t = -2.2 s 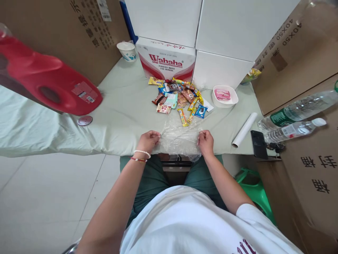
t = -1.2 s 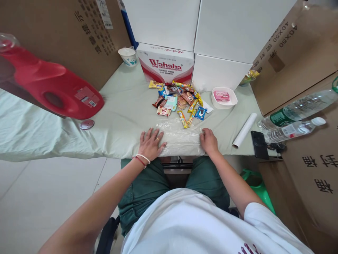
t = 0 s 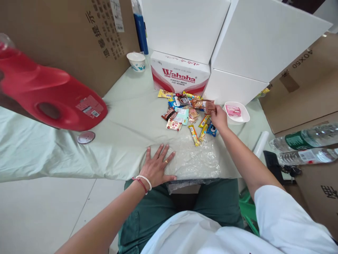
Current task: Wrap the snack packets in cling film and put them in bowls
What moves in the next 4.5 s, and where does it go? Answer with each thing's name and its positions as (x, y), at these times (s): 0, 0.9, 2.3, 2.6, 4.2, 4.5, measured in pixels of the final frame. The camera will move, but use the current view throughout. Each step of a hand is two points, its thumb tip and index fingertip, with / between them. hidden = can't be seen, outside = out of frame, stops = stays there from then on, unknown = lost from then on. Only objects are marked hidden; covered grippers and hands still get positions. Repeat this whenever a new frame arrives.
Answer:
clear cling film sheet: (194, 161) (188, 168) (180, 152) (177, 150) (201, 162) (198, 164)
brown snack packet: (209, 107) (199, 157) (188, 157) stops
left hand: (175, 177)/(175, 153) (175, 168)/(175, 151) (157, 157)/(153, 151) (171, 174)/(175, 168) (194, 162)/(195, 157) (191, 173)/(195, 156)
right hand: (211, 112)/(208, 109) (200, 159)/(193, 148) (212, 138)/(209, 136) (189, 142)/(189, 135) (192, 173)/(183, 165) (205, 166)/(205, 162)

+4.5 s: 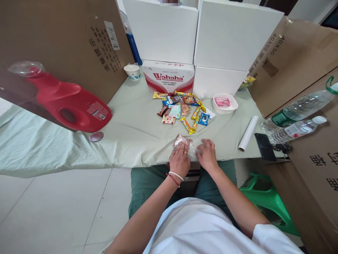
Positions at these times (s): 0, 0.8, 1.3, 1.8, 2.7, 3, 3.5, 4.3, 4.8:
brown snack packet: (182, 143) (177, 141) (231, 100) (224, 104) stops
second clear cling film sheet: hidden hidden hidden hidden (206, 103) (197, 128) (190, 124) (204, 111) (208, 114)
crumpled cling film wad: hidden hidden hidden hidden (207, 104) (197, 129) (184, 135) (186, 147) (173, 152)
left hand: (186, 157)/(188, 143) (155, 149)/(158, 146) (158, 147)/(158, 143) (157, 147)/(158, 142) (157, 147)/(158, 144) (172, 137)/(174, 138) (179, 129)/(177, 133) (184, 145)/(182, 147) (171, 152)/(168, 153)
right hand: (198, 150)/(198, 147) (173, 144)/(176, 136) (236, 102)/(235, 100) (229, 106)/(230, 105) (211, 101)/(214, 103) (200, 128)/(203, 129) (197, 119)/(199, 121) (195, 137)/(195, 136) (211, 120)/(213, 116)

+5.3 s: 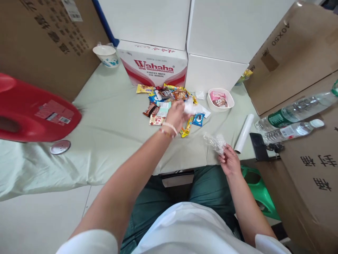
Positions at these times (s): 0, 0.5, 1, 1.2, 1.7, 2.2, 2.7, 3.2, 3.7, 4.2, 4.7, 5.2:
second clear cling film sheet: (215, 143) (221, 146) (201, 166) (203, 161) (197, 157) (194, 150) (176, 151) (179, 153) (180, 153) (178, 154) (173, 156) (174, 153)
crumpled cling film wad: (190, 107) (202, 94) stops
bunch of yellow snack bars: (186, 127) (186, 127) (186, 127) (186, 127) (186, 127) (186, 127) (186, 127) (186, 127) (186, 127) (184, 123) (181, 124) (188, 112)
left hand: (186, 103)/(182, 103) (206, 150)/(202, 150) (198, 164)/(190, 163) (195, 172)/(187, 165) (173, 175)/(172, 172) (188, 163)/(188, 163) (146, 155)/(139, 157) (173, 150)/(175, 142) (163, 156)/(163, 143) (160, 155)/(161, 147) (159, 154)/(161, 143) (160, 153)/(159, 140)
right hand: (222, 148)/(224, 146) (213, 156)/(213, 156) (205, 158)/(201, 160) (208, 152)/(207, 155) (208, 144)/(204, 146) (195, 153)/(201, 141) (197, 149)/(195, 151) (195, 144)/(194, 145) (203, 143)/(203, 145) (187, 121)/(193, 120) (174, 127)/(180, 121) (187, 107)/(194, 104)

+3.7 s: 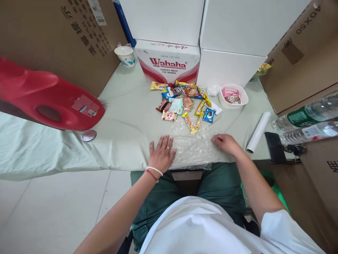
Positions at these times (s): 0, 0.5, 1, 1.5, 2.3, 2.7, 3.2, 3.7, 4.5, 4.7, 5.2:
second clear cling film sheet: (190, 147) (190, 148) (186, 149) (188, 147) (179, 153) (176, 153) (176, 151) (179, 146) (173, 145) (186, 140) (181, 151)
bunch of yellow snack bars: (194, 119) (194, 119) (190, 119) (198, 108) (173, 139) (174, 143) (177, 147) (177, 146) (178, 147) (179, 147) (193, 141)
left hand: (174, 149)/(174, 137) (171, 148)/(173, 141) (170, 147)/(172, 137) (171, 146)/(171, 134) (168, 144)/(162, 133) (166, 139)/(164, 140) (170, 143)/(164, 142) (174, 147)/(168, 141) (148, 133)/(142, 128) (171, 142)/(171, 137) (167, 156)/(167, 141)
right hand: (214, 139)/(213, 142) (198, 117)/(204, 116) (185, 122)/(191, 116) (198, 103)/(206, 101) (182, 140)/(178, 135) (182, 149)/(178, 139) (183, 151)/(179, 142) (184, 151)/(180, 142) (185, 150)/(181, 141) (185, 149)/(182, 142) (197, 144)/(195, 138)

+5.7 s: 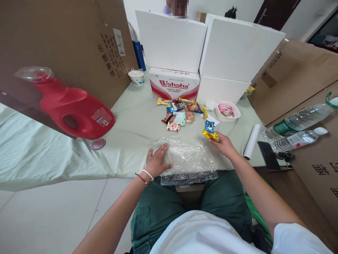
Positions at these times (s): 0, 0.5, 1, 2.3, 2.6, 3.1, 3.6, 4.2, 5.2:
second clear cling film sheet: (189, 159) (183, 161) hidden (183, 162) (183, 161) (184, 158) (180, 151) (182, 152) (178, 155)
bunch of yellow snack bars: (211, 135) (182, 151) (177, 154) (181, 154) (180, 154) (187, 154) stops
right hand: (207, 140)/(207, 138) (184, 151)/(185, 146) (178, 159)/(177, 149) (180, 165)/(179, 146) (180, 163)/(178, 148) (205, 178)/(202, 157) (199, 146)/(197, 146) (183, 141)/(180, 135) (186, 160)/(177, 157)

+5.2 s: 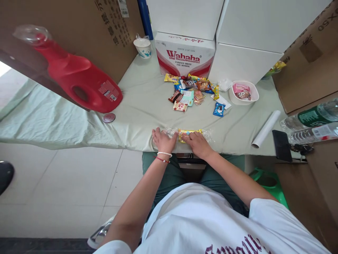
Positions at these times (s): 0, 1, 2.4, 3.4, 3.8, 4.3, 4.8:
second clear cling film sheet: (182, 135) (196, 135) (193, 134) hidden hidden hidden hidden
crumpled cling film wad: (224, 85) (224, 85) (224, 85) (224, 85) (224, 85) (224, 79) (223, 136)
bunch of yellow snack bars: (190, 135) (192, 135) (194, 134) (239, 89) (235, 88) (237, 86) (242, 84)
left hand: (171, 130)/(167, 130) (195, 143)/(196, 132) (181, 141)/(178, 135) (157, 135)/(158, 130) (157, 136)/(158, 130) (156, 136)/(157, 131) (192, 121)/(198, 125)
right hand: (190, 142)/(181, 138) (205, 133)/(207, 134) (192, 130)/(190, 132) (239, 85)/(240, 81) (239, 85)/(239, 84) (230, 71)/(228, 73) (217, 120)/(213, 126)

